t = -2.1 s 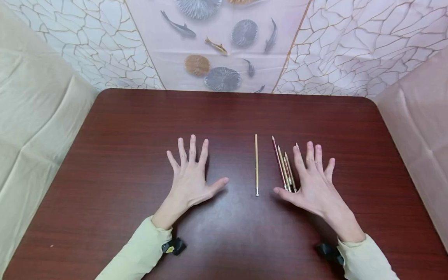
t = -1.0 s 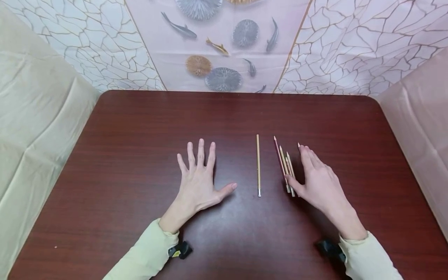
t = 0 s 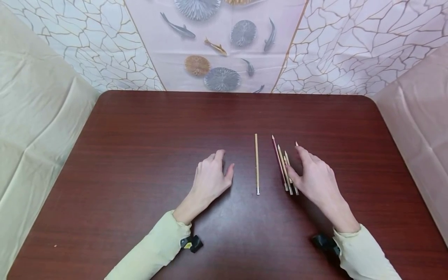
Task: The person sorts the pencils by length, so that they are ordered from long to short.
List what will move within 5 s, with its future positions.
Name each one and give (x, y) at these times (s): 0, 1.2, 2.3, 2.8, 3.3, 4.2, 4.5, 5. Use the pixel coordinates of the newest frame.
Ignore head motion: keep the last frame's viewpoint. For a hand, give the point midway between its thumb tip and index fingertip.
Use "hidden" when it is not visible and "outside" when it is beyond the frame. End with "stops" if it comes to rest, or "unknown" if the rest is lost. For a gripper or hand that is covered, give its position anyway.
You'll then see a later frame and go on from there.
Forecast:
long yellow unsharpened pencil: (257, 164) (257, 164) (257, 164) (257, 164) (257, 164) (255, 163) (250, 161) (249, 160)
left hand: (233, 159) (247, 159) (263, 163) (263, 164) (262, 166) (258, 162) (254, 159) (253, 158)
right hand: (296, 155) (291, 161) (287, 164) (286, 165) (285, 163) (283, 167) stops

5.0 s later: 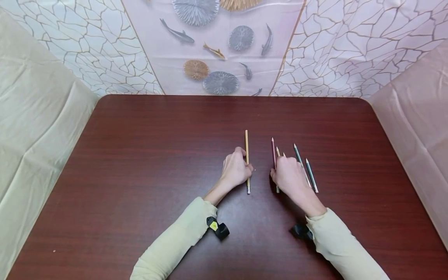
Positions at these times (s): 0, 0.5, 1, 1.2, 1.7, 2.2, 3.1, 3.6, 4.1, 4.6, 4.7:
long yellow unsharpened pencil: (248, 162) (247, 162) (246, 163) (244, 162) (241, 163) (236, 163) (222, 165) (217, 165) (210, 165) (205, 164) (205, 165)
dark red pencil: (275, 165) (274, 165) (273, 164) (272, 163) (266, 162) (260, 162) (251, 164) (244, 165) (238, 165) (234, 165) (234, 164)
left hand: (251, 160) (252, 160) (250, 160) (249, 160) (246, 160) (240, 160) (227, 161) (222, 162) (214, 162) (209, 163) (208, 163)
right hand: (280, 170) (280, 170) (280, 168) (278, 168) (272, 168) (265, 167) (256, 169) (249, 169) (243, 170) (239, 169) (239, 169)

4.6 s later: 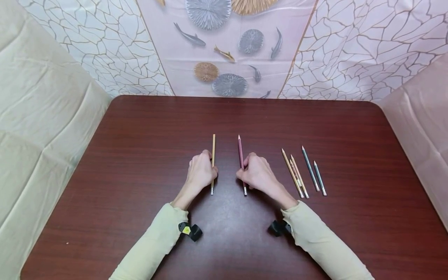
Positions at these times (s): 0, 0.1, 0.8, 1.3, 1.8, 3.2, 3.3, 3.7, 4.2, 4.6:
dark red pencil: (242, 165) (242, 165) (234, 165) (230, 166) (227, 167) (222, 168) stops
right hand: (247, 169) (247, 169) (240, 169) (234, 170) (231, 172) (227, 172) stops

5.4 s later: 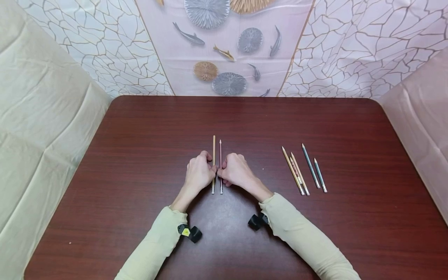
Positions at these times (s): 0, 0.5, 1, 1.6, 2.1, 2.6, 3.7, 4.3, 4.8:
left hand: (218, 163) (218, 163) (218, 163) (217, 162) (218, 159) (224, 159) (230, 162) (233, 163) (240, 164)
right hand: (226, 170) (226, 171) (226, 172) (229, 173) (234, 173) (238, 172) (250, 169) (256, 169) (262, 168)

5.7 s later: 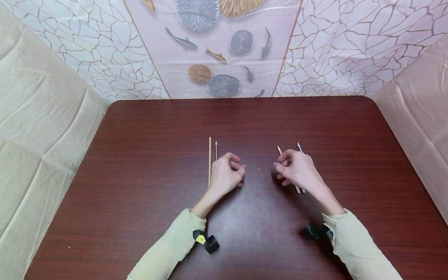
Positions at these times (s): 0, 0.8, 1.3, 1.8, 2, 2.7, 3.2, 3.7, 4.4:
left hand: (246, 164) (257, 165) (265, 167) (272, 168) (274, 168) (286, 167) (292, 168) stops
right hand: (280, 164) (293, 165) (302, 165) (304, 164) (306, 164) (312, 163) (314, 163) stops

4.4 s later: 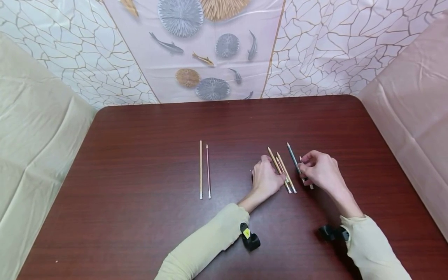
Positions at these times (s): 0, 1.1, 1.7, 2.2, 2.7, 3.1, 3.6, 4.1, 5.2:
long tan sharpened pencil: (279, 170) (278, 170) (278, 170) (277, 170) (276, 169) (275, 168) (275, 168) (273, 169) (262, 167)
longer teal pencil: (296, 163) (296, 164) (295, 164) (294, 164) (294, 164) (295, 162) (294, 161) (293, 161) (283, 162)
left hand: (282, 167) (282, 168) (281, 167) (281, 167) (280, 169) (280, 167) (279, 168) (277, 167) (266, 166)
right hand: (304, 163) (303, 163) (301, 163) (299, 165) (299, 168) (299, 166) (298, 165) (296, 161) (286, 162)

